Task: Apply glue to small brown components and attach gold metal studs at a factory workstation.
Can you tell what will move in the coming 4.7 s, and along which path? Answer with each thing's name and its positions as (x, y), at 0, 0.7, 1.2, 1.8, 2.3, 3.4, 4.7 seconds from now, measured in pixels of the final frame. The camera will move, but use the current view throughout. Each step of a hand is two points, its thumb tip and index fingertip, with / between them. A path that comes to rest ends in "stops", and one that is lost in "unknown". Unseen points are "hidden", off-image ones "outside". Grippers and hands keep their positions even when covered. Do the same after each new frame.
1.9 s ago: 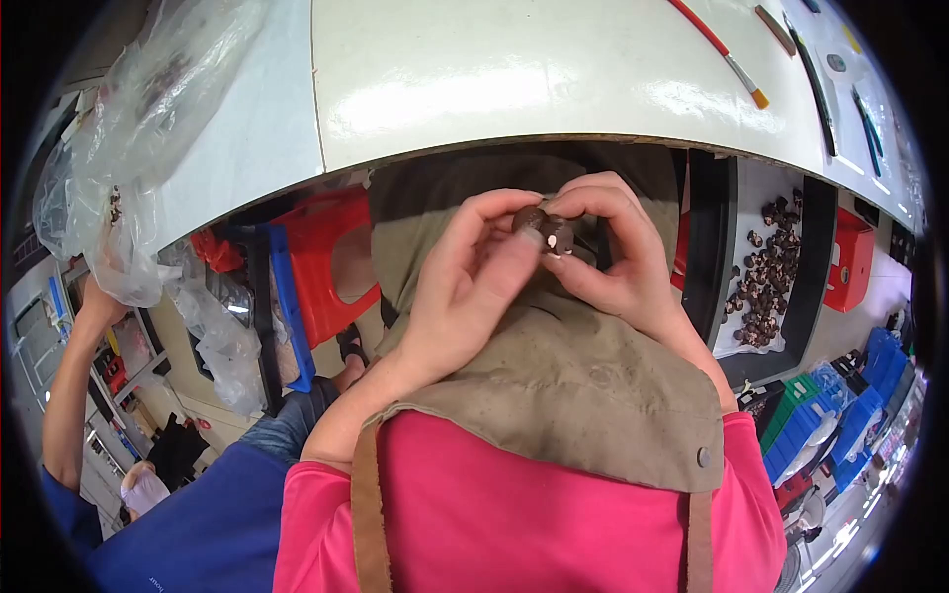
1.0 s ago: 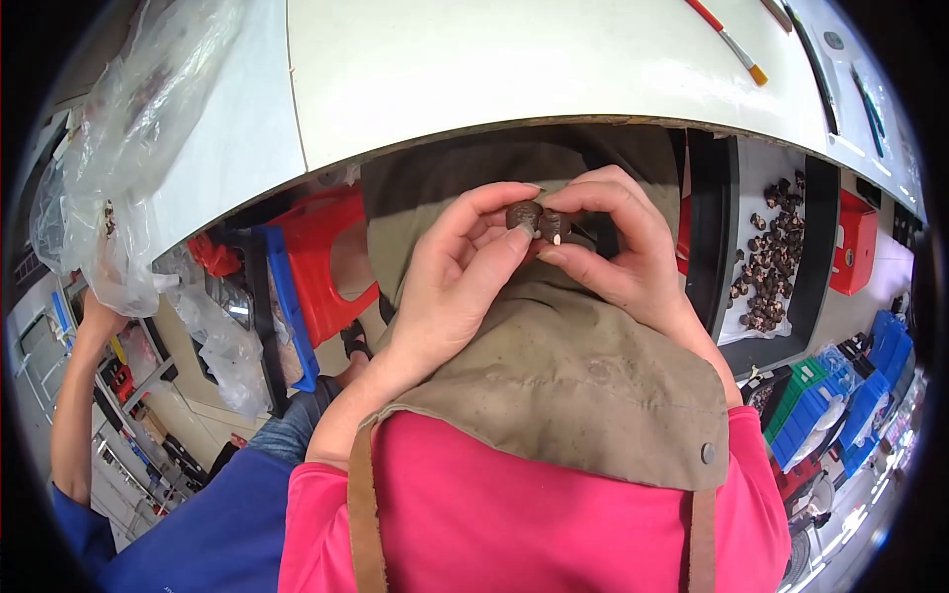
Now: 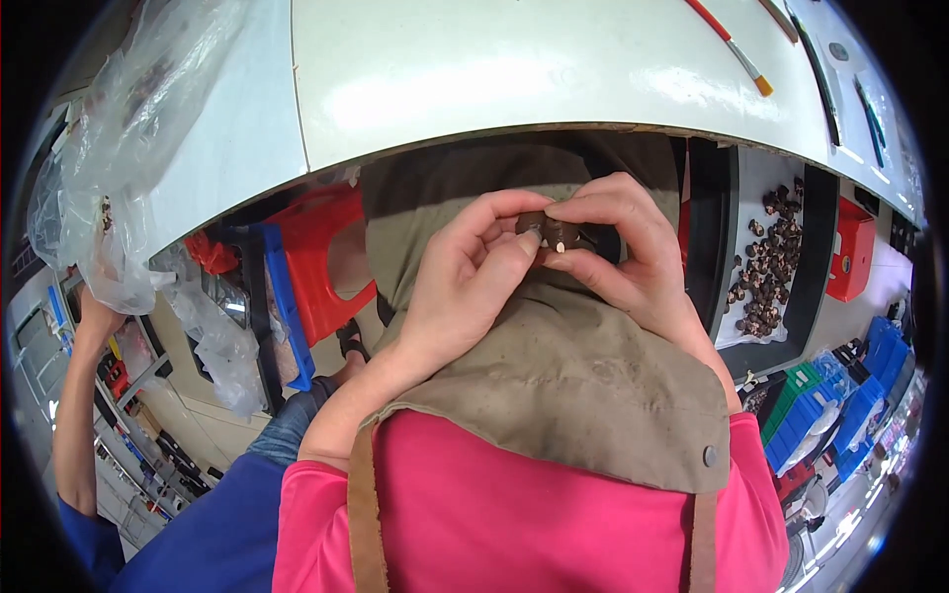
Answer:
small brown figurine: (547, 231) (555, 233) (527, 226) (548, 252) (521, 248) (530, 256) (541, 254)
white needle-tip glue bottle: (838, 55) (838, 55) (838, 55) (851, 91) (824, 266) (722, 293) hidden
left hand: (526, 239)/(544, 201) (541, 247)/(558, 204) (533, 240)/(535, 182) (578, 292)/(565, 182) (551, 293)/(532, 172) (551, 300)/(544, 205) (560, 302)/(550, 207)
right hand: (555, 264)/(561, 214) (556, 269)/(571, 215) (649, 248)/(676, 190) (849, 68)/(841, 75) (818, 303)/(807, 233) (693, 339)/(719, 276) unknown

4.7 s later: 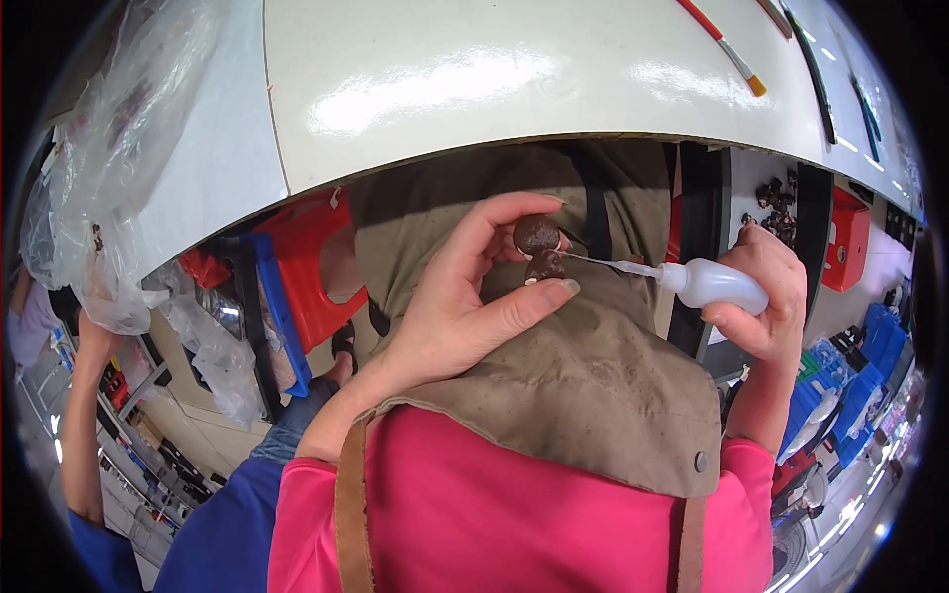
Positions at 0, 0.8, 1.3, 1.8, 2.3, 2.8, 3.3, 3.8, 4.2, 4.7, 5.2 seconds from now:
small brown figurine: (541, 248) (546, 245) (549, 248) (514, 225) (585, 251) (620, 250) (600, 268) (591, 241) (578, 254) (564, 241) (555, 226)
white needle-tip glue bottle: hidden (719, 284) (713, 288) (804, 220) hidden hidden hidden hidden hidden hidden hidden
left hand: (561, 295)/(549, 201) (566, 290)/(560, 205) (569, 295)/(562, 211) (544, 266)/(544, 191) (611, 282)/(609, 211) (652, 289)/(638, 226) (614, 290)/(608, 230) (615, 276)/(602, 200) (583, 269)/(590, 206) (531, 221)/(597, 215) (517, 203)/(598, 204)

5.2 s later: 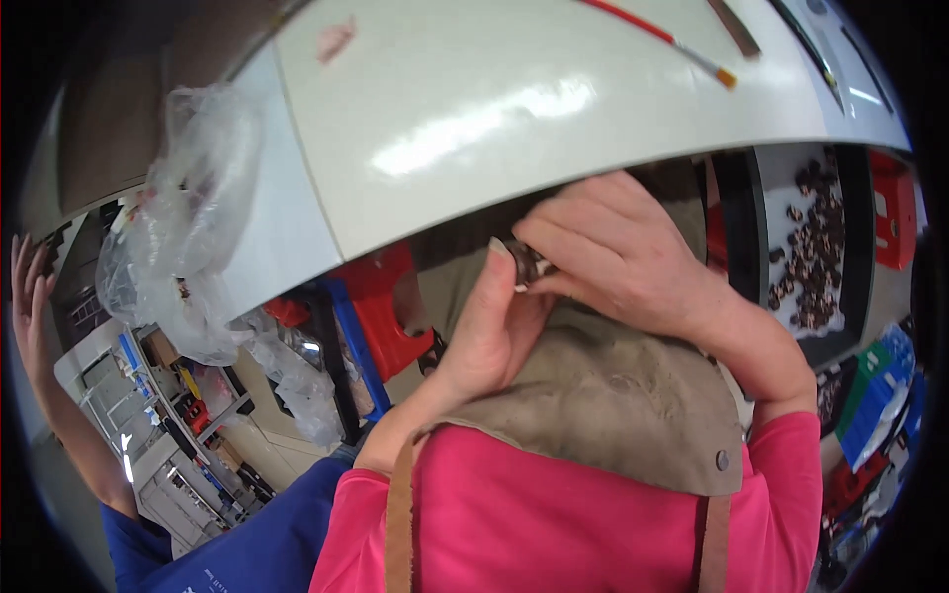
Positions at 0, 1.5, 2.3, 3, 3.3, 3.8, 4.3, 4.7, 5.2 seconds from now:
small brown figurine: (525, 262) (518, 170) (511, 158) (505, 161) (529, 170) (523, 168) (517, 173) (515, 179) (509, 160)
left hand: (482, 248)/(571, 236) (463, 133)/(545, 156) (461, 113)/(549, 136) (463, 115)/(540, 141) (475, 128)/(552, 148) (459, 127)/(555, 149) (469, 132)/(553, 158) (466, 136)/(548, 163) (461, 108)/(541, 141)
right hand: (549, 289)/(534, 235) (514, 194)/(496, 132) (522, 191)/(512, 124) (519, 198)/(509, 129) (524, 197)/(510, 135) (513, 192)/(491, 132) (512, 200)/(502, 142) (508, 207)/(502, 145) (515, 190)/(516, 136)

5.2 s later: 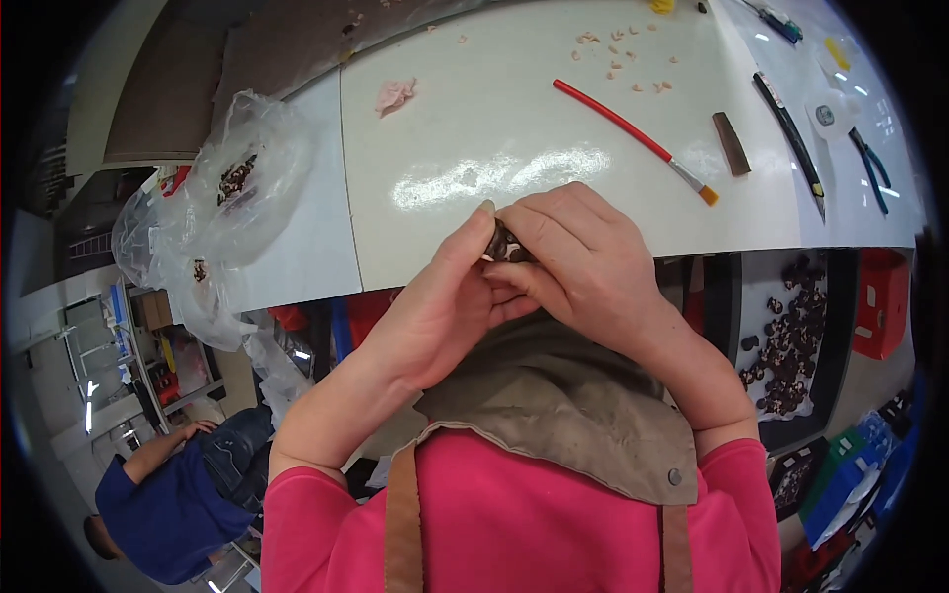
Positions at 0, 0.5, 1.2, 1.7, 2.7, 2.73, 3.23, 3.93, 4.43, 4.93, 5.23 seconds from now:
small brown figurine: (504, 245) (505, 251) (507, 251) (507, 251) (550, 266) (551, 269) (503, 362) (497, 367) (475, 361) (483, 371) (488, 364)
right hand: (505, 267)/(514, 226) (503, 274)/(512, 225) (506, 273)/(512, 222) (506, 273)/(509, 221) (533, 279)/(531, 233) (534, 283)/(531, 237) (512, 425)/(517, 318) (500, 420)/(504, 325) (507, 406)/(504, 337) (502, 388)/(495, 352) (504, 385)/(504, 350)

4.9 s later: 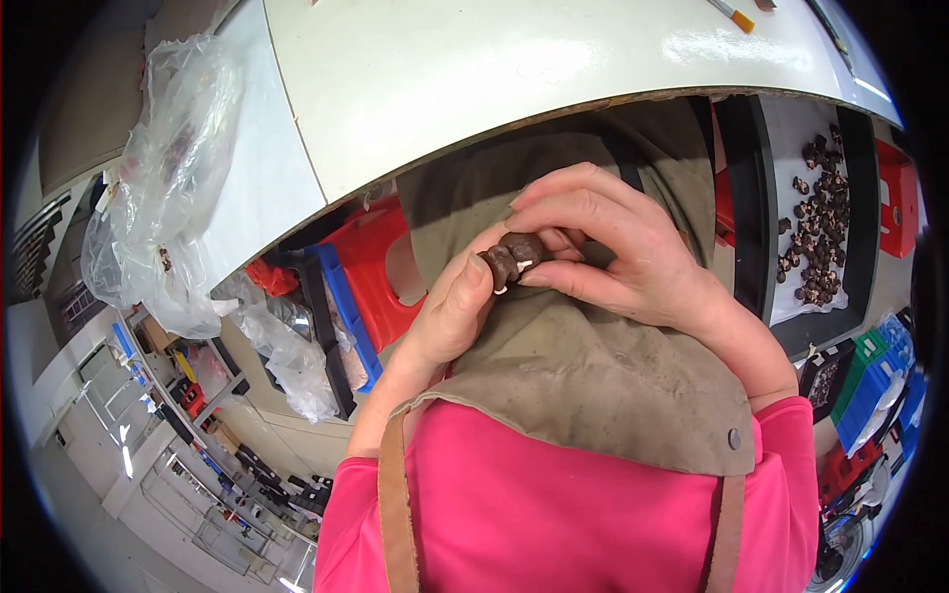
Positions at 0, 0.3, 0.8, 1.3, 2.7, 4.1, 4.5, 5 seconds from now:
small brown figurine: (512, 258) (516, 248) (534, 245) (542, 248) hidden hidden hidden hidden
small brown figurine: hidden hidden hidden hidden hidden (560, 179) (556, 177) (586, 198)
left hand: (466, 258)/(564, 247) (464, 231)/(565, 245) (556, 274)/(548, 195) (584, 277)/(548, 195) outside (540, 188)/(558, 150) (545, 199)/(561, 142) (569, 238)/(564, 153)
right hand: (541, 279)/(523, 228) (542, 275)/(533, 224) (559, 251)/(547, 218) (562, 258)/(541, 220) (680, 212)/(675, 182) (584, 238)/(607, 193) (579, 245)/(602, 201) (582, 240)/(583, 181)

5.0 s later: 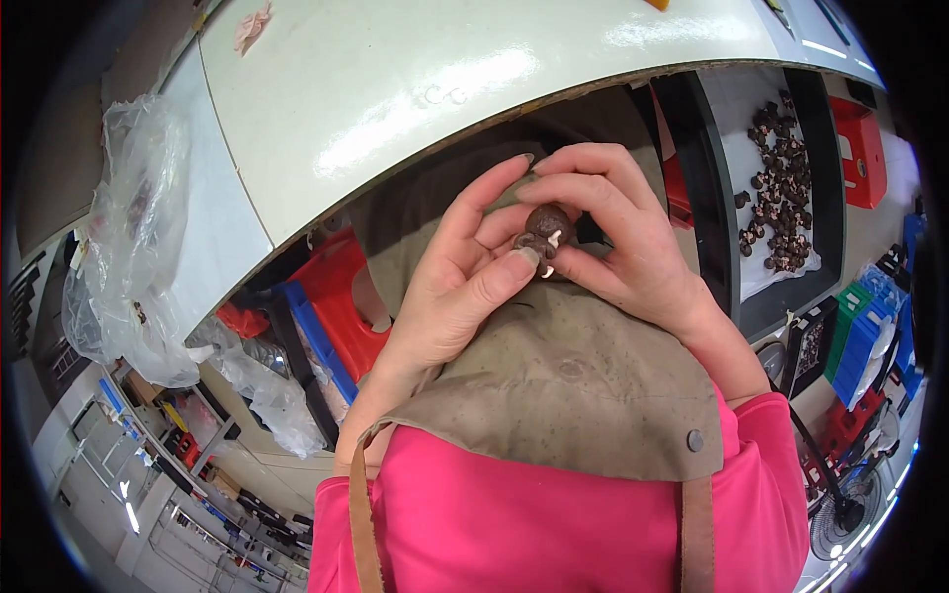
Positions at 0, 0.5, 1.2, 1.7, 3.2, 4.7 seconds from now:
small brown figurine: (544, 237) (529, 237) (537, 260) (546, 262) (562, 264) (552, 230)
left hand: (532, 258)/(518, 168) (495, 229)/(524, 160) (512, 248)/(530, 180) (520, 262)/(526, 179) (572, 301)/(527, 176) (563, 262)/(534, 175)
right hand: (545, 253)/(540, 196) (536, 249)/(531, 199) (539, 284)/(531, 228) (539, 288)/(534, 232) (590, 270)/(545, 229) (583, 242)/(540, 202)

